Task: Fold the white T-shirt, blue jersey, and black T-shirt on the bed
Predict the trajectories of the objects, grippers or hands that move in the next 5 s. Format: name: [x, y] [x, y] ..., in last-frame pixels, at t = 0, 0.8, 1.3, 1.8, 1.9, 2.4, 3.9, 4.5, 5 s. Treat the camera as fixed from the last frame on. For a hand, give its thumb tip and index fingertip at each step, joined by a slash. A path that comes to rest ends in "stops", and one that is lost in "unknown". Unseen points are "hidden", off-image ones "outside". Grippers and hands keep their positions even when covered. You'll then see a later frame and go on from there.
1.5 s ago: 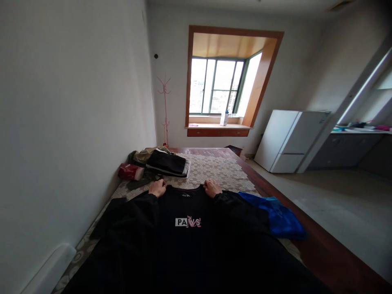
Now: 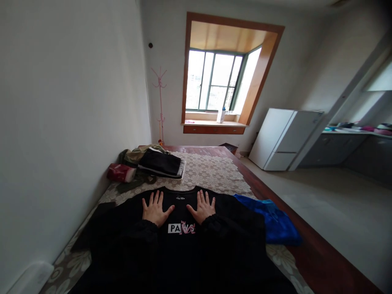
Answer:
black T-shirt with PAWS print: [182, 247] [188, 234] stops
right hand: [187, 205]/[198, 192] [188, 204]/[198, 192] [186, 207]/[191, 195] [183, 212]/[185, 199] [183, 213]/[185, 199] [182, 215]/[186, 199] unknown

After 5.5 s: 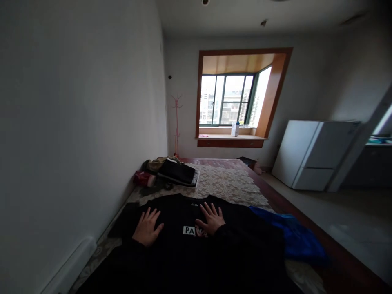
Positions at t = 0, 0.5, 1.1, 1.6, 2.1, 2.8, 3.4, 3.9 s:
black T-shirt with PAWS print: [195, 249] [193, 255] [193, 257] [192, 260] [191, 258] [193, 260] [192, 261] [188, 255]
left hand: [163, 224]/[160, 213] [125, 228]/[129, 218] [134, 215]/[127, 206] [137, 235]/[133, 226] [135, 240]/[141, 225] [172, 248]/[179, 245] [139, 253]/[143, 244] [131, 249]/[138, 243]

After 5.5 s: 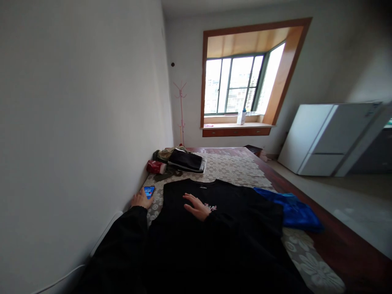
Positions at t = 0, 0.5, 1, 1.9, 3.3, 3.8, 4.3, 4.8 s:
black T-shirt with PAWS print: [203, 233] [209, 234] [208, 228] [208, 227] [206, 227] [206, 224] [207, 225] [206, 222]
left hand: [152, 196]/[145, 188] [153, 195]/[145, 189] [188, 191]/[185, 185] [185, 192]/[185, 185] [182, 190]/[171, 184] [180, 190]/[181, 189] [183, 191]/[185, 191] [182, 190]/[177, 184]
right hand: [185, 205]/[183, 197] [290, 218]/[291, 218] [276, 214]/[275, 204] [247, 214]/[242, 205] [222, 193]/[234, 187] [223, 192]/[223, 187] [228, 195]/[225, 195] [231, 192]/[226, 191]

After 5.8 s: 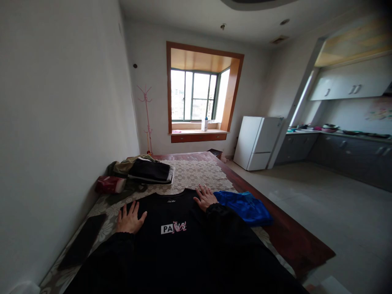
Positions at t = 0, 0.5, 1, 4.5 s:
black T-shirt with PAWS print: [175, 248] [175, 248] [175, 248] outside
left hand: [144, 213]/[137, 204] [142, 216]/[143, 205] [145, 215]/[142, 205] outside
right hand: [194, 199]/[195, 190] [191, 205]/[191, 197] [191, 206]/[195, 196] [331, 284]/[312, 267]

